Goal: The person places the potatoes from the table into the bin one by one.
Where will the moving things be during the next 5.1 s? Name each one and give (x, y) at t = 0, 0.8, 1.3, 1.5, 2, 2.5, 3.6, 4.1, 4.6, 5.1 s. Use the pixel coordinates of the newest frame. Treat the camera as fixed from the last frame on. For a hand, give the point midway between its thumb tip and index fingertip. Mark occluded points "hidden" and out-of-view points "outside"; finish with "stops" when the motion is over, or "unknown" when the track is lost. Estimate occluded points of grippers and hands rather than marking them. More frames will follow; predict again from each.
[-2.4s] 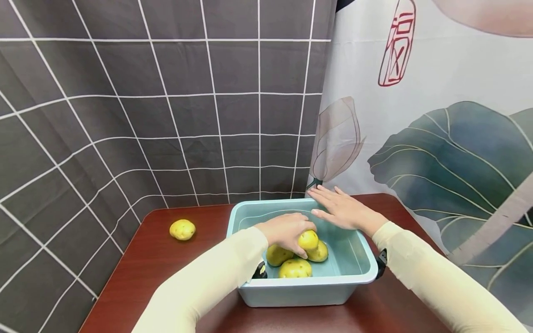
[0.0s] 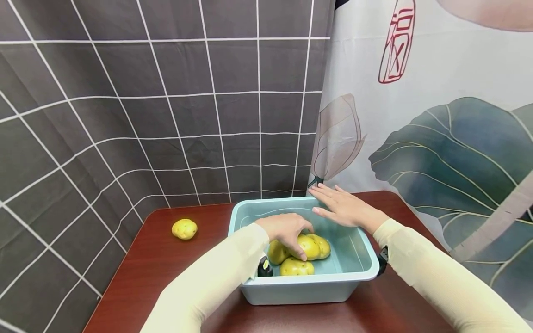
left hand: (314, 246) (297, 230) (271, 217) (255, 213) (214, 214) (196, 220) (198, 227) (200, 228) (200, 229) (201, 232)

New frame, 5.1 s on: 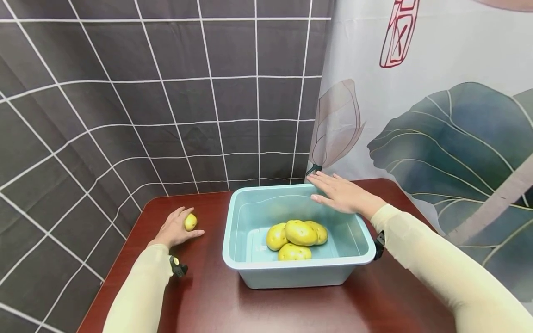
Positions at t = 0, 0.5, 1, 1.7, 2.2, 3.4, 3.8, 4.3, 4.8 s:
yellow potato with dark specks: (189, 222) (189, 226) (190, 234) (193, 246) (193, 250) (194, 247) (192, 246) (189, 245) (188, 238)
left hand: (200, 220) (201, 225) (203, 233) (206, 245) (203, 249) (205, 249) (204, 246) (199, 243) (199, 235)

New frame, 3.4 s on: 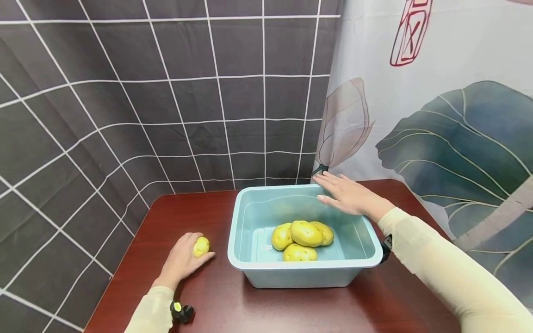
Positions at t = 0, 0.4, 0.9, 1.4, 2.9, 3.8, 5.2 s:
yellow potato with dark specks: (200, 246) (199, 245) (196, 244) (195, 237) (224, 216) (270, 213) (290, 221)
left hand: (211, 247) (210, 245) (205, 241) (205, 233) (239, 217) (285, 221) (302, 228)

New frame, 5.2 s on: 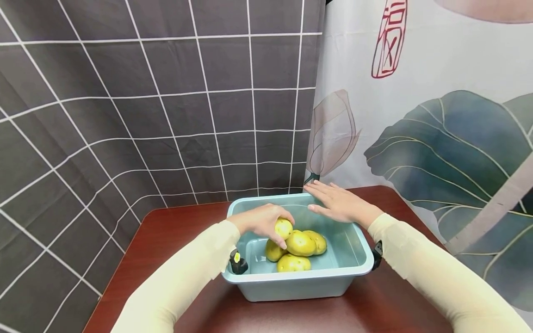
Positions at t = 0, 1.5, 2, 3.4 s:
yellow potato with dark specks: (281, 229) (261, 262) stops
left hand: (294, 236) (292, 232) (292, 230) (280, 214)

